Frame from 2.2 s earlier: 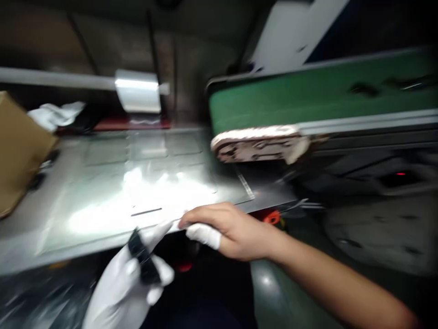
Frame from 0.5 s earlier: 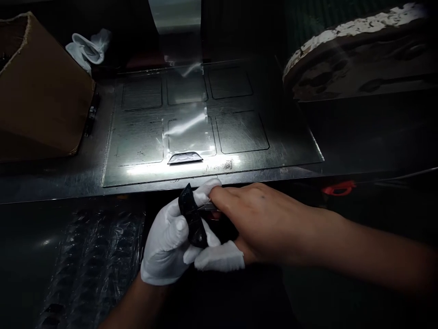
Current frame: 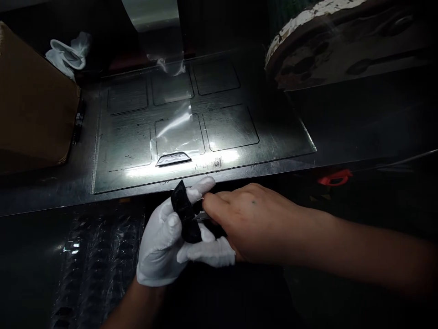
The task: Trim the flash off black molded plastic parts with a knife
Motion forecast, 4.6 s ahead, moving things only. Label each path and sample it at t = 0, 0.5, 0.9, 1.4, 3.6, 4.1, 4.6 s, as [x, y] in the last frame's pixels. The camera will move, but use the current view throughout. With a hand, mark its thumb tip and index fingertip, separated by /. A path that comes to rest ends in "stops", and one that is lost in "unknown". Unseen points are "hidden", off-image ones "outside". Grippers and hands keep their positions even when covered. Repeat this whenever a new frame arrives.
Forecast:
black molded plastic part: [185, 212] [190, 212] [191, 214] [191, 211] [165, 205] [167, 205] [159, 208]
cream utility knife: [211, 216] [213, 209] [212, 204] [213, 212] hidden [216, 201] [212, 199]
left hand: [175, 209]/[202, 192] [179, 210]/[206, 193] [179, 212]/[206, 197] [182, 206]/[211, 185] [159, 204]/[168, 190] [163, 205]/[172, 193] [170, 208]/[164, 193]
right hand: [211, 242]/[216, 220] [201, 253]/[211, 212] [203, 247]/[211, 209] [198, 247]/[214, 215] unknown

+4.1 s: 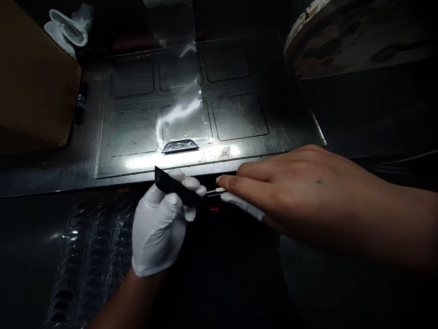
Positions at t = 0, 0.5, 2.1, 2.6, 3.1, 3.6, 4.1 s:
black molded plastic part: [178, 188] [171, 190] [225, 193] [226, 192] [227, 191] [211, 197] [178, 184]
cream utility knife: [223, 190] [220, 187] [290, 122] stops
red air blow gun: [355, 167] [355, 167] [311, 245] [282, 217] [368, 224] [351, 174] [341, 174]
left hand: [175, 188]/[183, 177] [183, 190]/[176, 175] [217, 179]/[220, 180] unknown
right hand: [257, 188]/[235, 193] [254, 191]/[224, 188] [306, 245]/[296, 235] [275, 227]/[264, 215] [356, 233]/[346, 232] [298, 173]/[293, 182] [198, 190]/[193, 188]

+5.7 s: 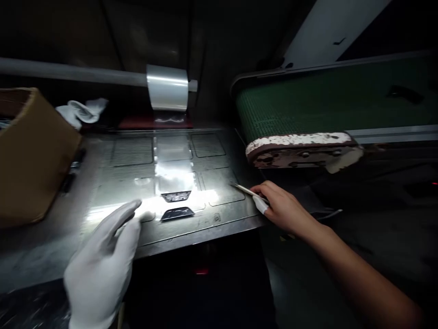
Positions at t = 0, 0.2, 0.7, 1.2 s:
cream utility knife: [252, 194] [246, 181] [179, 200] [235, 195]
left hand: [137, 221]/[134, 206] [155, 205]/[157, 192] [157, 207]/[160, 204] [158, 207]/[161, 204]
right hand: [264, 202]/[250, 192] [246, 192]/[243, 180] [198, 201]/[176, 197] [260, 198]/[234, 192]

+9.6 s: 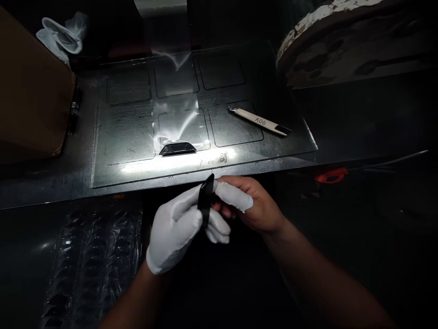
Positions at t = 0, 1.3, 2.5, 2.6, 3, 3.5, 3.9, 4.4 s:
black molded plastic part: [206, 200] [190, 212] hidden hidden hidden [170, 202] [180, 202] [202, 214]
cream utility knife: [260, 122] [260, 122] [260, 122] [260, 122] [260, 122] [252, 118] [247, 138] [226, 204]
left hand: [201, 204]/[223, 191] [182, 216]/[201, 191] unknown
right hand: [215, 187]/[211, 202] [205, 208]/[202, 201] unknown

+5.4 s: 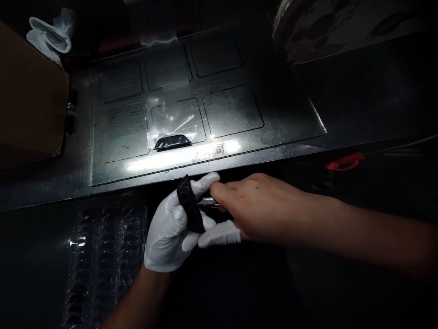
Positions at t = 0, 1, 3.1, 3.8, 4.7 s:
black molded plastic part: [190, 205] [199, 208] [174, 195] [173, 193] [167, 198]
cream utility knife: [216, 203] hidden [216, 192] [211, 206] [209, 211]
left hand: [181, 204]/[200, 185] [198, 211]/[212, 192] [169, 197]/[176, 183] [171, 194]/[175, 181] [182, 199]/[173, 184]
right hand: [222, 226]/[220, 207] [244, 183]/[212, 169] [257, 176]/[225, 184] [235, 193]/[228, 197] [238, 195]/[223, 199]

